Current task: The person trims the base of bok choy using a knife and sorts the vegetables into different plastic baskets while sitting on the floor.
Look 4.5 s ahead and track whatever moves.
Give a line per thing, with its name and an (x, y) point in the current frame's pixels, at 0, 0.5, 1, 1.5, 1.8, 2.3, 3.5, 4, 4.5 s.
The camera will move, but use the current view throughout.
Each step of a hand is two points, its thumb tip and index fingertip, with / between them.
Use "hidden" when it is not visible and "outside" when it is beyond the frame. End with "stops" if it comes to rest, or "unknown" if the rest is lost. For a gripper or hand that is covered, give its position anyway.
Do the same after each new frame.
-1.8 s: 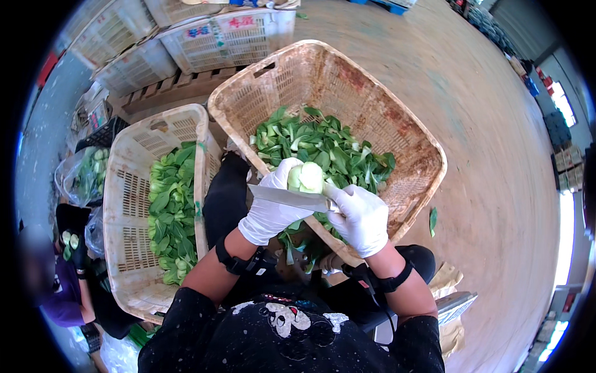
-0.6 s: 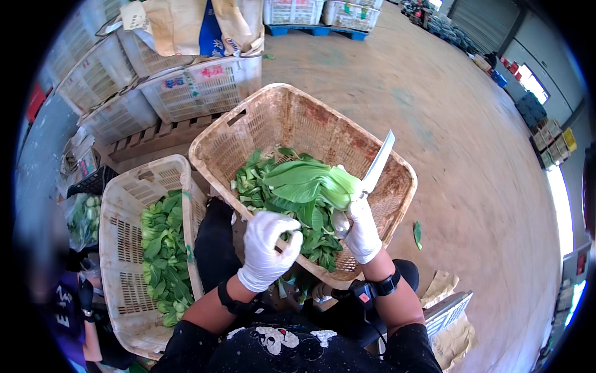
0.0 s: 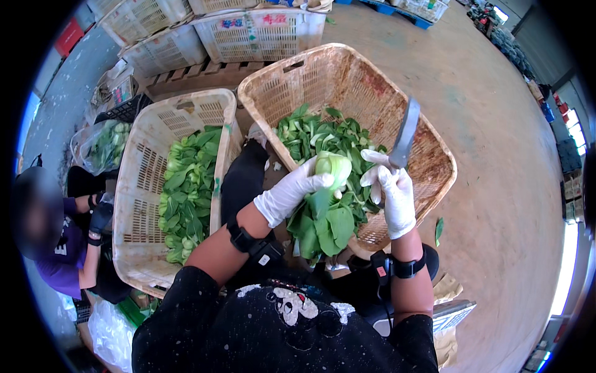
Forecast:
kitchen knife with pale handle: (402, 145) (342, 162) (378, 148) (354, 165) (356, 176) (356, 180) (319, 180) (337, 164) (351, 147)
bok choy head: (326, 198) (328, 206) (256, 226) (176, 325) (176, 325) (176, 325) hidden hidden hidden
bok choy head: hidden hidden hidden hidden hidden (201, 258) (320, 169) (320, 173) (330, 172)
left hand: (330, 177)/(343, 167) (336, 189)/(343, 176) (202, 202)/(252, 178) (135, 320)/(131, 321) (176, 243)/(180, 242) (199, 248)/(202, 257) (330, 191)/(323, 152) (335, 186)/(335, 160) (340, 183)/(332, 147)
right hand: (379, 168)/(367, 155) (341, 196)/(346, 180) (373, 170)/(376, 162) (354, 191)/(351, 184) (352, 200)/(353, 191) (355, 205)/(360, 198) (344, 191)/(345, 168) (358, 177)/(362, 171) (342, 171)/(353, 151)

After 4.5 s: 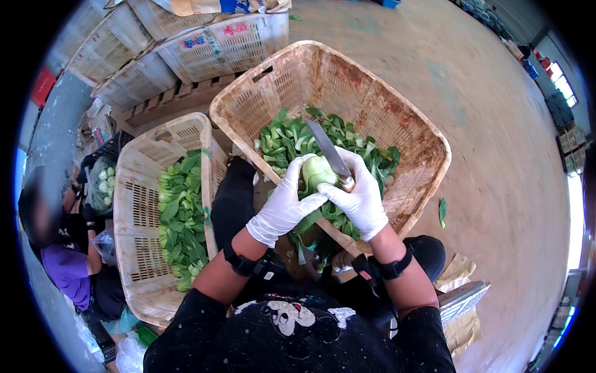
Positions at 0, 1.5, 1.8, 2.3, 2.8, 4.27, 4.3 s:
kitchen knife with pale handle: (331, 154) (336, 168) (342, 172) (342, 170) (314, 188) (362, 164) (359, 163)
bok choy head: (315, 183) (211, 358) hidden hidden hidden hidden hidden
bok choy head: hidden hidden (223, 266) (194, 237) (280, 201) (343, 233) (341, 231)
left hand: (326, 194)/(311, 158) (145, 334)/(138, 330) (220, 281)/(219, 275) (185, 247)/(185, 234) (284, 208)/(276, 175) (333, 204)/(341, 189) (333, 204)/(342, 189)
right hand: (325, 182)/(334, 157) (340, 193)/(333, 190) (343, 195)/(337, 193) (335, 198)/(330, 190) (337, 199)/(327, 182) (360, 212)/(342, 181) (359, 212)/(340, 182)

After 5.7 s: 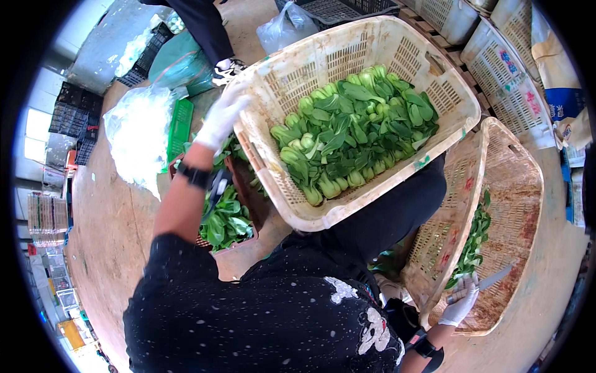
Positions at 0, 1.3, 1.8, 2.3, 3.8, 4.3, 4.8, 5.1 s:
kitchen knife with pale handle: (490, 280) (492, 273) (501, 269) (482, 275) (514, 290) (478, 270) (474, 278) (475, 270)
bok choy head: hidden (434, 151) (451, 256) (455, 251) (292, 137) (227, 208) hidden hidden
bok choy head: hidden hidden hidden hidden hidden (285, 135) (287, 138) (346, 111)
left hand: (247, 104)/(247, 96) (444, 171)/(463, 119) (472, 288)/(493, 261) (476, 288)/(490, 265) (278, 81)/(299, 75) (286, 91)/(286, 89) (288, 131)/(287, 135) (352, 89)/(367, 95)
right hand: (474, 283)/(475, 273) (468, 278)/(478, 269) (486, 285)/(493, 279) (478, 291)/(499, 282) (494, 289)/(495, 281) (460, 278)/(461, 273) (455, 284)/(457, 280) (456, 280)/(461, 273)

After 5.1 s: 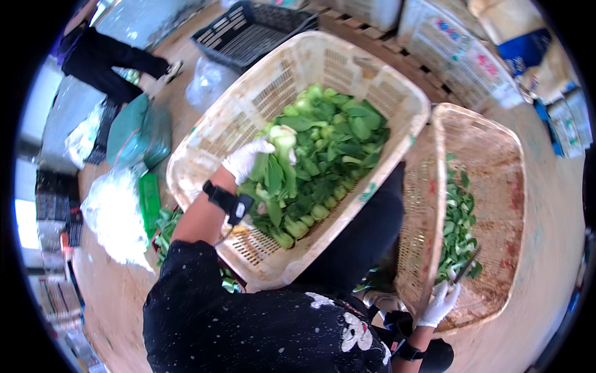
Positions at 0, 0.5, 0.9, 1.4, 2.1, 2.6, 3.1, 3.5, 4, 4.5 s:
kitchen knife with pale handle: (465, 269) (440, 275) (441, 279) (497, 267) (504, 323) (520, 295) (494, 277) (529, 301) outside outside
bok choy head: (278, 166) (434, 262) (438, 268) (450, 271) (445, 285) (451, 282) (431, 287) (439, 288) (358, 294) (174, 255)
left hand: (272, 147)/(296, 141) (442, 294)/(460, 272) (444, 302)/(455, 283) (480, 274)/(482, 275) (458, 288)/(463, 279) (469, 283)/(479, 265) (463, 292)/(465, 278) (475, 283)/(476, 287) (373, 313)/(383, 299) (185, 262)/(171, 257)
right hand: (446, 285)/(451, 275) (453, 296)/(466, 283) (456, 299)/(464, 296) (467, 290)/(484, 275) (468, 293)/(474, 286) (477, 290)/(486, 277) (467, 288)/(467, 284) (490, 259)/(493, 255) (476, 243)/(480, 234) (442, 216)/(448, 207)

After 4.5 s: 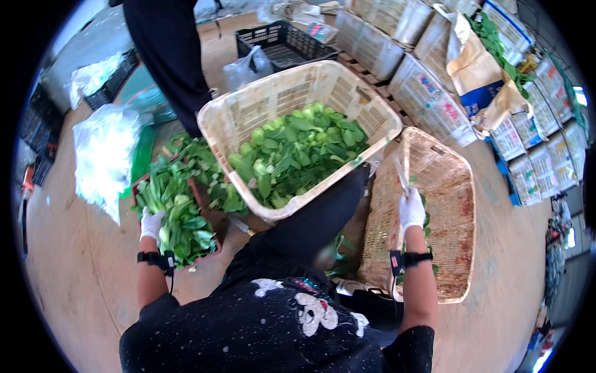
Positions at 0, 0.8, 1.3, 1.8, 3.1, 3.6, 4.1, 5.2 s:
kitchen knife with pale handle: (402, 177) (399, 157) stops
left hand: (165, 208)/(151, 202) (122, 87)/(127, 98) unknown
right hand: (408, 197)/(412, 193) (421, 148)/(425, 145) outside unknown

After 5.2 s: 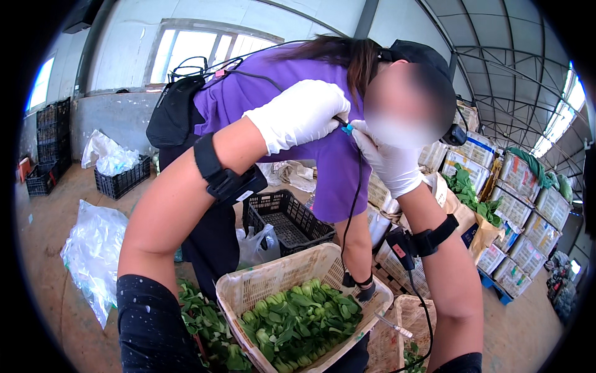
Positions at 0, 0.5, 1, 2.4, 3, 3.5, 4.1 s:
black cable with small blue clip: (347, 129) (342, 139) (352, 151) (352, 151) (340, 139) stops
left hand: (334, 122)/(338, 118) (333, 134)/(335, 125) (337, 147)/(365, 107) (308, 275)/(310, 265) (325, 139)/(347, 128) (328, 143)/(337, 135) (327, 145)/(342, 133)
right hand: (356, 132)/(357, 125) (346, 146)/(350, 135) (397, 201)/(399, 185) (447, 365)/(447, 354) (359, 197)/(369, 187) (350, 165)/(352, 167) (358, 186)/(363, 183)

